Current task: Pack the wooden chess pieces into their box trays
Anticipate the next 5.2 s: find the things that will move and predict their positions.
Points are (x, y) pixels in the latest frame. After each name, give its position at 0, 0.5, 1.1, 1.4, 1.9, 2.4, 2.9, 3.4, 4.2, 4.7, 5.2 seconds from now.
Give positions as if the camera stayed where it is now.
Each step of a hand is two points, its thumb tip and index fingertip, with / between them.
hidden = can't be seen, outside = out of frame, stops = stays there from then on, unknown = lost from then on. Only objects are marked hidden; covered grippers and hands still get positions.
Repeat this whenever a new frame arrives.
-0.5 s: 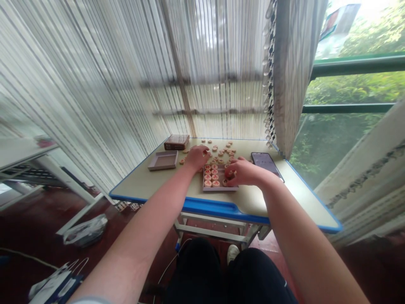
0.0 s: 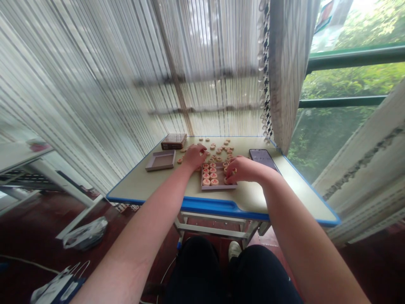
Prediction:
left hand: (207, 153)/(207, 151) (207, 153)/(207, 153) (207, 153)/(207, 154) (207, 154)/(208, 155) (204, 153)/(205, 153) (204, 161)/(204, 158) (204, 161)/(205, 159) (194, 156)/(201, 152) (193, 155)/(195, 152) (197, 167)/(197, 167) (197, 171)/(194, 169)
right hand: (228, 181)/(229, 180) (228, 180)/(228, 179) (230, 179)/(227, 177) (231, 179)/(229, 177) (231, 179)/(230, 178) (227, 169)/(227, 169) (227, 159)/(227, 160) (229, 158)/(227, 156) (233, 154)/(231, 152) (235, 151)/(233, 150) (235, 151)/(233, 149)

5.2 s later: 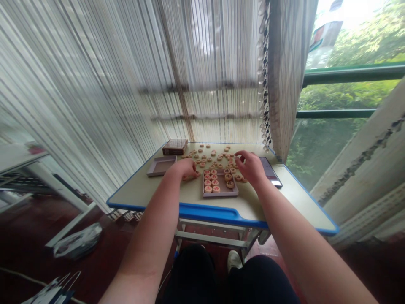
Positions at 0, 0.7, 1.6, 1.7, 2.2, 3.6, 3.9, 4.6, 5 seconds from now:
round wooden chess piece: (197, 175) (214, 158) (223, 163) (228, 167) (230, 184) stops
left hand: (198, 177)/(196, 174) (215, 163)/(214, 158) (214, 159)/(215, 151) (206, 155)/(205, 148) (201, 165)/(201, 162) (187, 167)/(191, 165) unknown
right hand: (237, 158)/(235, 156) (226, 164)/(223, 159) (226, 166)/(226, 162) (229, 171)/(230, 168) (232, 186)/(231, 182) (235, 179)/(232, 177) (236, 171)/(234, 170) (241, 166)/(240, 164) (238, 166)/(236, 165)

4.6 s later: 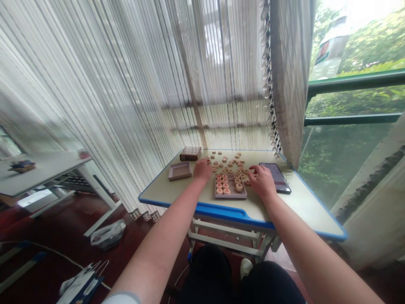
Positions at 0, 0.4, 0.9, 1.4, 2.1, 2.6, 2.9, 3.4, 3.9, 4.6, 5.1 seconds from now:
round wooden chess piece: hidden hidden hidden hidden hidden hidden hidden hidden (247, 176) (244, 170) (234, 187)
left hand: (207, 162)/(209, 160) (210, 158)/(205, 159) (206, 164)/(206, 163) (206, 162)/(208, 160) (214, 165)/(214, 165) (216, 163)/(217, 163) (216, 163)/(218, 163) (217, 163)/(218, 163) stops
right hand: (249, 171)/(248, 169) (247, 171)/(245, 169) (246, 171)/(245, 170) (250, 171)/(247, 168) (257, 170)/(253, 163) (247, 175)/(242, 170) (248, 176)/(243, 173) (247, 174)/(243, 171) (247, 174)/(244, 172) (245, 172)/(242, 167) (236, 189)/(233, 187)

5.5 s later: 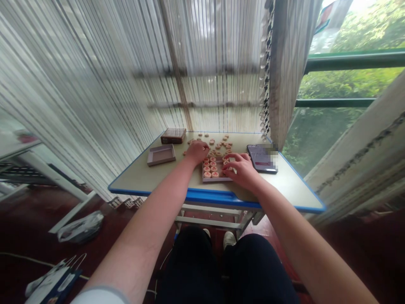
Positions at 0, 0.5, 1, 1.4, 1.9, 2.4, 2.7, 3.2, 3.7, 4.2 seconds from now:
right hand: (225, 171)/(223, 171) (225, 172)/(221, 172) (229, 176)/(223, 178) (228, 177)/(225, 179) (229, 170)/(228, 170) (227, 171)/(228, 172) (231, 170)/(228, 171) (228, 170)/(227, 169) (231, 175)/(232, 181) (229, 177)/(225, 177)

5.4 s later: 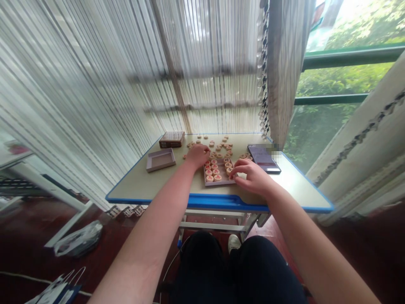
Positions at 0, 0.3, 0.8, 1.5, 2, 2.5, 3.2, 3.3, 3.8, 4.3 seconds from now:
left hand: (208, 152)/(209, 153) (216, 150)/(211, 159) unknown
right hand: (235, 178)/(230, 179) (245, 164)/(237, 155) (260, 160)/(254, 148) (255, 155)/(256, 150) (248, 163)/(248, 157) (241, 166)/(238, 164) stops

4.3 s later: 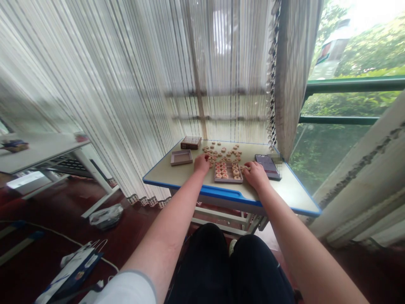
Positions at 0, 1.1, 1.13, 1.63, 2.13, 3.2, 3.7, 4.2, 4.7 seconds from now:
round wooden chess piece: (208, 158) (229, 161) (229, 161) (237, 167) (240, 176) (239, 174) stops
left hand: (208, 160)/(210, 158) (229, 162)/(227, 159) (230, 163)/(228, 159) (219, 156)/(220, 154) (213, 158)/(213, 155) (208, 160)/(211, 153) (213, 152)/(212, 152) (213, 154)/(212, 154) (215, 152)/(215, 148)
right hand: (246, 168)/(245, 165) (233, 169)/(232, 162) (233, 169)/(232, 162) (239, 170)/(239, 167) (241, 178)/(239, 174) (242, 177)/(238, 171) (242, 168)/(240, 166) (238, 145)/(240, 140) (236, 151)/(236, 144)

